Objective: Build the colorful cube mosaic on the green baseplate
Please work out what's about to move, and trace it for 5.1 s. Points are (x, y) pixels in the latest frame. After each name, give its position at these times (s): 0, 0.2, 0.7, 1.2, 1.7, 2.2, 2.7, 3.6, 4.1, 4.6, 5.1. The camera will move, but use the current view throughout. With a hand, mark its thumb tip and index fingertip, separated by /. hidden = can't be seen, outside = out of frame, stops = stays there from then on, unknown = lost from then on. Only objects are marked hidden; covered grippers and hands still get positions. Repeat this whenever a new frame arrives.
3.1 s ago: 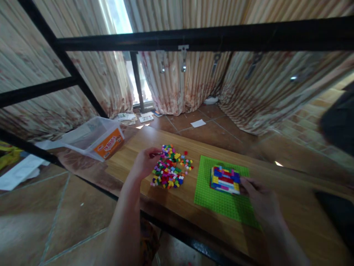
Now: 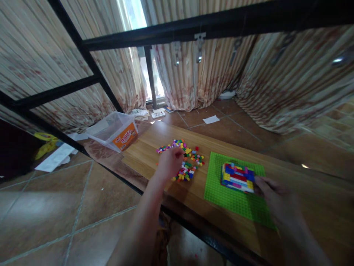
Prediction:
small purple brick: hidden hidden hidden hidden hidden (186, 174) (256, 181) hidden hidden hidden hidden
left hand: (183, 156)/(187, 157) (164, 163)/(167, 162) (164, 177)/(166, 172) (165, 177)/(165, 165) (166, 173)/(168, 173) (191, 173)/(191, 174) (257, 186)/(259, 187) (246, 175)/(246, 179) (245, 175)/(245, 175) (245, 177)/(246, 179) (244, 181)/(246, 178)
right hand: (256, 178)/(253, 180) (256, 179)/(253, 179) (270, 183)/(266, 183) (272, 185)/(268, 184) (271, 185)/(267, 185) (273, 183)/(268, 182) (263, 184)/(255, 179) (284, 180)/(274, 178) (265, 179)/(257, 177) (268, 178)/(261, 177) (269, 180)/(263, 177)

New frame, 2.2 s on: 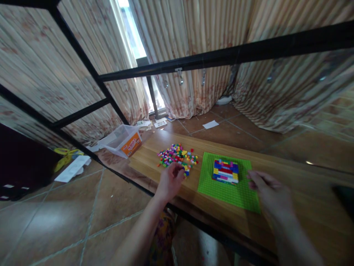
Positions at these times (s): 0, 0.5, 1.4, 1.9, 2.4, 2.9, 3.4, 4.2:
small purple brick: (179, 171) (229, 170) hidden hidden hidden hidden hidden hidden
small yellow brick: hidden hidden hidden hidden hidden (244, 170) (243, 170) (228, 168)
left hand: (182, 170)/(183, 171) (230, 173)/(232, 174) (229, 169)/(231, 172) (230, 169)/(230, 169) (229, 170)/(231, 173) (228, 174)/(231, 172) (212, 157)/(216, 154) (229, 166)/(228, 167)
right hand: (248, 172)/(247, 173) (233, 171)/(229, 168) (254, 168)/(250, 169) (243, 170)/(239, 170) (243, 168)/(241, 169) (243, 169)/(243, 169) (242, 169)/(243, 171) (228, 170)/(228, 169)

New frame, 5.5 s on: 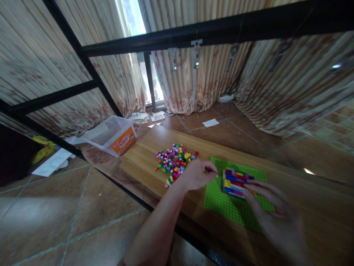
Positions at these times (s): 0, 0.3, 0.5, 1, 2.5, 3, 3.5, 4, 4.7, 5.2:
small green brick: hidden hidden hidden hidden (244, 186) (284, 186) (288, 189) (288, 189) hidden hidden
right hand: (245, 193)/(243, 188) (248, 193)/(245, 189) (249, 192)/(245, 189) (250, 191)/(246, 189) (247, 189)/(243, 187) (285, 187)/(282, 189) (292, 190)/(287, 189) (293, 191)/(286, 189) (272, 186)/(266, 189) (267, 187)/(267, 186)

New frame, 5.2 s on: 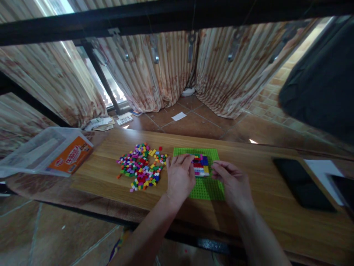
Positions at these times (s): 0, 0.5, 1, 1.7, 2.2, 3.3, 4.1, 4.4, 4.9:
small green brick: hidden (186, 184) (168, 185) hidden hidden hidden hidden hidden hidden
left hand: (191, 164)/(195, 158) (143, 159)/(148, 159) (132, 167)/(137, 165) (115, 171)/(121, 167) (127, 171)/(131, 169) (112, 169)/(117, 162) (125, 168)/(136, 162) (127, 159)/(134, 155) (131, 158)/(134, 156)
right hand: (212, 164)/(214, 164) (186, 186)/(185, 184) (169, 187)/(167, 186) (164, 178)/(165, 175) (160, 185)/(154, 180) (161, 184)/(161, 178) stops

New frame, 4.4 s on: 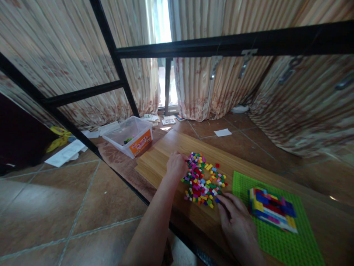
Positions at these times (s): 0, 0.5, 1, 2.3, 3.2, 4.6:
small black brick: hidden hidden (214, 167) (234, 184) (276, 208) hidden
left hand: (184, 162)/(189, 160) (187, 162)/(188, 160) (215, 170)/(213, 170) (241, 188)/(233, 186) (272, 219)/(276, 209) (279, 231)/(274, 205)
right hand: (219, 204)/(216, 197) (220, 204)/(216, 197) (230, 199)/(225, 191) (234, 200)/(228, 192) (281, 207)/(278, 208) (297, 216)/(284, 205)

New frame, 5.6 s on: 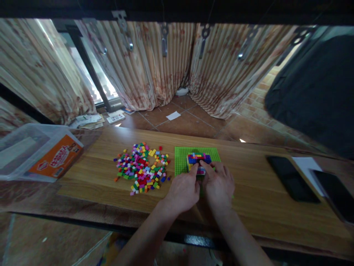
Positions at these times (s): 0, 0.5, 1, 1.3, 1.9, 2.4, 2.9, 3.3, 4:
left hand: (197, 182)/(199, 165) (193, 178)/(196, 164) (147, 150)/(149, 144) (144, 151)/(146, 146) (146, 156)/(150, 151) (147, 157)/(151, 155) (146, 157)/(150, 156) (145, 158)/(150, 156) (148, 159)/(153, 158)
right hand: (209, 171)/(201, 163) (215, 167)/(208, 159) (180, 180)/(176, 178) (170, 181)/(166, 178) (164, 175)/(158, 174) (164, 177)/(160, 176) (163, 175)/(160, 176) (167, 174)/(161, 174) (164, 175)/(161, 175)

